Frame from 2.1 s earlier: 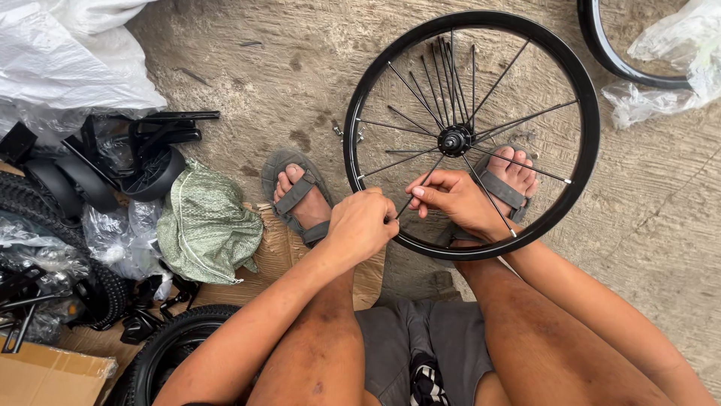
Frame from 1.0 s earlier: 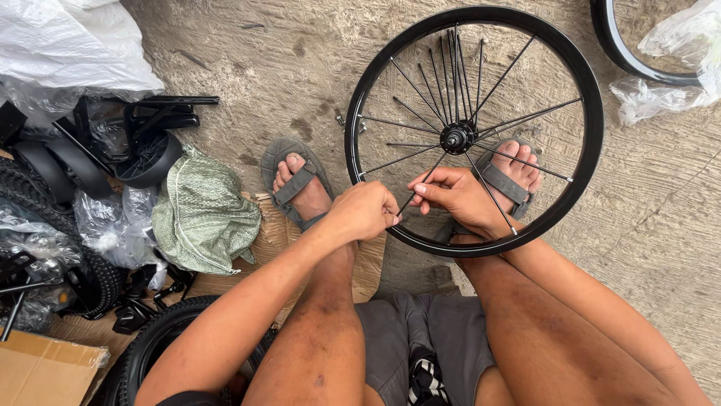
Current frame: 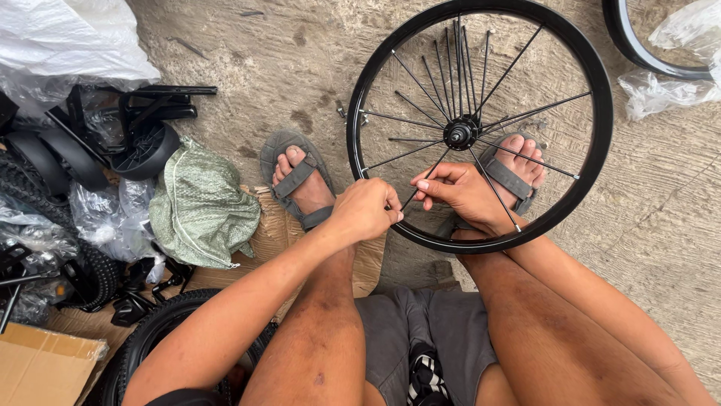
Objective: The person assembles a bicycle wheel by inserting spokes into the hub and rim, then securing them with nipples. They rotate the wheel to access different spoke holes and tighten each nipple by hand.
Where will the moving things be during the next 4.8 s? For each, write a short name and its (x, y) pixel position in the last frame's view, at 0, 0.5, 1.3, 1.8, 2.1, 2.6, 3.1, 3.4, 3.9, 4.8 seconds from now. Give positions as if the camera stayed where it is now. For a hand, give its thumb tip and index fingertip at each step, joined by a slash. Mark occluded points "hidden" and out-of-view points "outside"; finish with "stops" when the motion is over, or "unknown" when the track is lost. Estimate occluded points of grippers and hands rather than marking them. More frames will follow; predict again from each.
black spoked bicycle wheel: (469, 131) (468, 130) (465, 130) (457, 125) (456, 122) (453, 123) stops
left hand: (399, 217)/(396, 212) (400, 214)/(398, 211) (407, 214)/(395, 212) (402, 213)/(395, 206) (411, 208)/(408, 205) (414, 208)/(403, 204) (414, 210)/(398, 215) (414, 211)/(399, 210) (404, 215)/(401, 213) (396, 211)/(396, 207)
right hand: (416, 178)/(407, 179) (416, 179)/(408, 179) (419, 171)/(407, 170) (595, 154)/(579, 139) (603, 89)/(607, 60) (574, 65)/(568, 47) (569, 73)/(564, 55) (569, 75)/(566, 56) (566, 81)/(562, 68) (567, 87)/(565, 67)

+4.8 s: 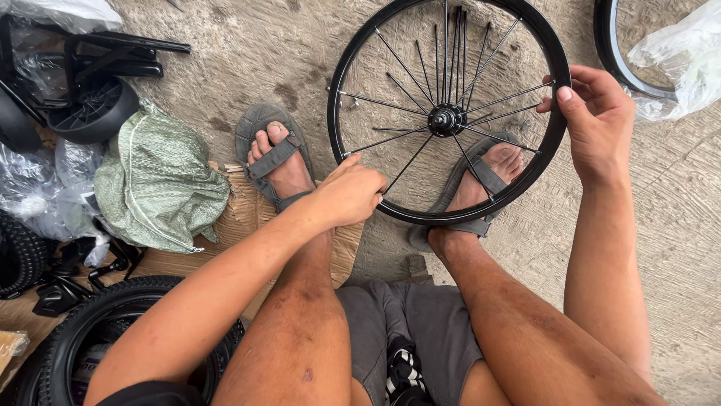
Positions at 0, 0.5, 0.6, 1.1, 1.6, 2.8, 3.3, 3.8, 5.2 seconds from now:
left hand: (382, 200)/(382, 196) (388, 194)/(382, 197) (390, 193)/(384, 196) (384, 195)/(376, 192) (379, 194)/(375, 191) (378, 195)/(371, 187) (381, 196)/(370, 187) (379, 199)/(368, 193) (373, 194)/(364, 192)
right hand: (560, 90)/(560, 70) (559, 88)/(559, 72) (560, 90)/(560, 74) (540, 28)/(536, 8) (532, 30)/(529, 15) (520, 31)/(518, 14) (519, 33)/(517, 16) (520, 34)/(519, 17) (523, 42)/(521, 21)

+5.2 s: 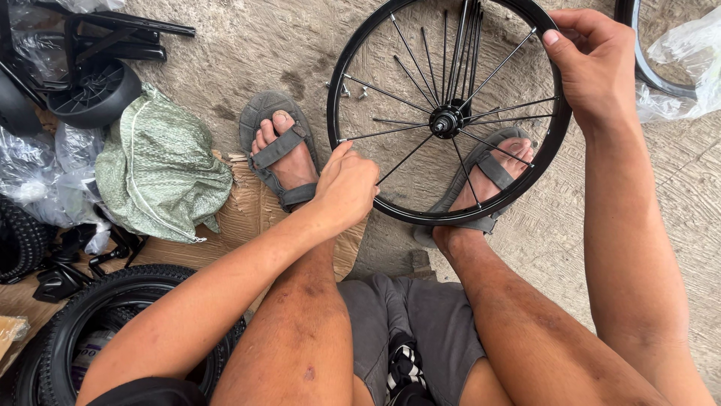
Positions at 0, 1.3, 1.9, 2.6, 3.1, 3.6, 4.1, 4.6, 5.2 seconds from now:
black spoked bicycle wheel: (447, 117) (444, 113) (453, 102) (471, 73) (457, 93) (442, 98) (452, 115) (455, 137) (465, 147)
thin black spoke: (479, 116) (479, 116) (479, 116) (479, 116) (480, 122) (458, 130) (458, 147) (446, 178) (457, 186)
left hand: (378, 188)/(369, 186) (418, 161)/(414, 147) (450, 118)/(460, 127) (444, 104)/(462, 116) (432, 126)/(446, 134) (421, 119)/(432, 132) (430, 140)/(433, 154) (428, 160)/(428, 173) (437, 174)/(436, 181)
right hand: (541, 34)/(540, 12) (485, 170)/(473, 161) (573, 154)/(574, 140) (479, 126)/(476, 74) (464, 120)/(470, 98) (451, 116)/(444, 109) (445, 141)/(432, 142) (439, 172)/(426, 171) (448, 166)/(438, 172)

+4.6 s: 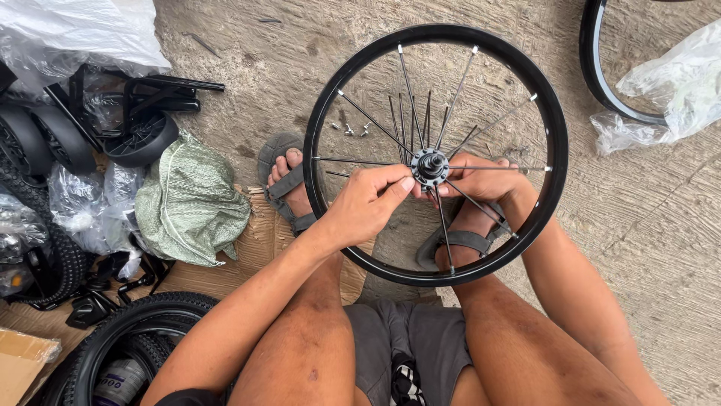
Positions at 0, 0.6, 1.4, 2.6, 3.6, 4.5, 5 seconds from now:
black spoked bicycle wheel: (433, 161) (440, 169) (434, 166) (409, 145) (406, 153) (318, 152) (264, 186)
thin black spoke: (435, 201) (448, 210) (444, 221) (390, 227) hidden hidden hidden
left hand: (410, 181)/(412, 194) (417, 193)/(418, 200) (412, 192)/(413, 197) (410, 178)/(394, 174) (436, 231)/(420, 218) (376, 288)/(338, 209) (280, 318)/(271, 238)
right hand: (425, 194)/(415, 195) (437, 190)/(428, 196) (434, 190)/(419, 203) (413, 241)/(411, 243) (550, 193)/(482, 212) (464, 139)/(420, 125) (356, 158)/(359, 148)

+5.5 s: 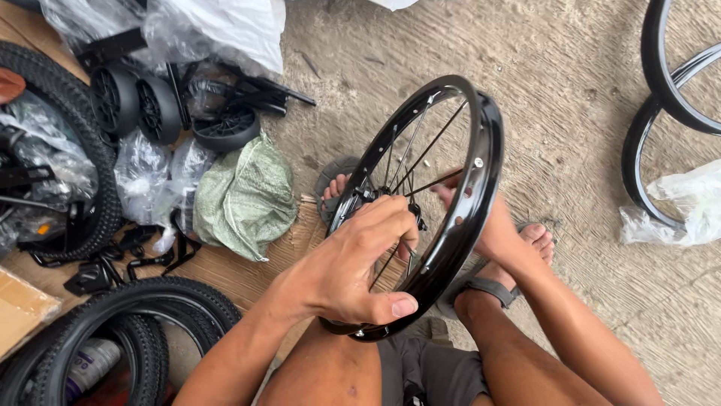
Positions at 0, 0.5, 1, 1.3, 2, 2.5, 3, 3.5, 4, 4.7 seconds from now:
black spoked bicycle wheel: (403, 205) (405, 196) (407, 190) (411, 184) (409, 178) (410, 178) (409, 174) (409, 172) (405, 172) (400, 172)
small silver spoke nipple: hidden (476, 272) (459, 271) (469, 267) (468, 266) (470, 270) (471, 268) stops
left hand: (406, 308)/(399, 249) (421, 321)/(402, 250) (431, 309)/(406, 251) (460, 304)/(422, 241) (468, 304)/(421, 234) (472, 308)/(420, 238) (469, 304)/(420, 230) stops
right hand: (442, 196)/(442, 186) (472, 260)/(486, 260) (462, 286)/(474, 267) (467, 281)/(475, 266) (472, 286)/(478, 268) (480, 283)/(481, 264) (489, 281)/(479, 261) (489, 267)/(484, 252) (481, 262)/(484, 249) (476, 267)/(482, 251)

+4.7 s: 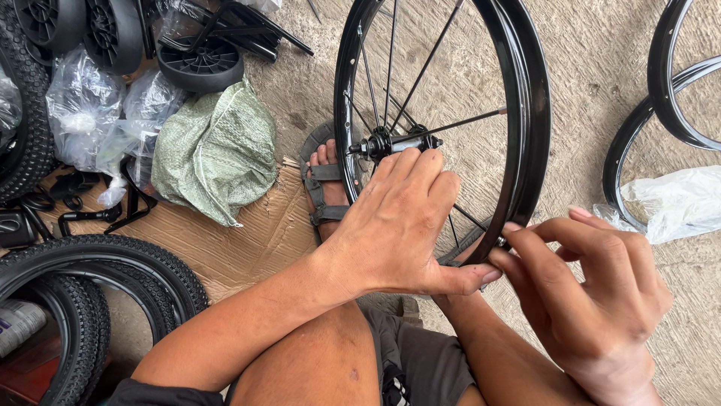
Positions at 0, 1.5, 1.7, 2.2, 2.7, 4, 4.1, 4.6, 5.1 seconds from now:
left hand: (495, 280)/(438, 204) (499, 285)/(436, 208) (494, 282)/(433, 208) (497, 282)/(433, 212) (499, 281)/(435, 208) (500, 295)/(438, 210) stops
right hand: (501, 244)/(516, 228) (505, 240)/(521, 233) (504, 244)/(522, 226) (508, 246)/(518, 234) (504, 248)/(523, 235) (509, 254)/(527, 244) stops

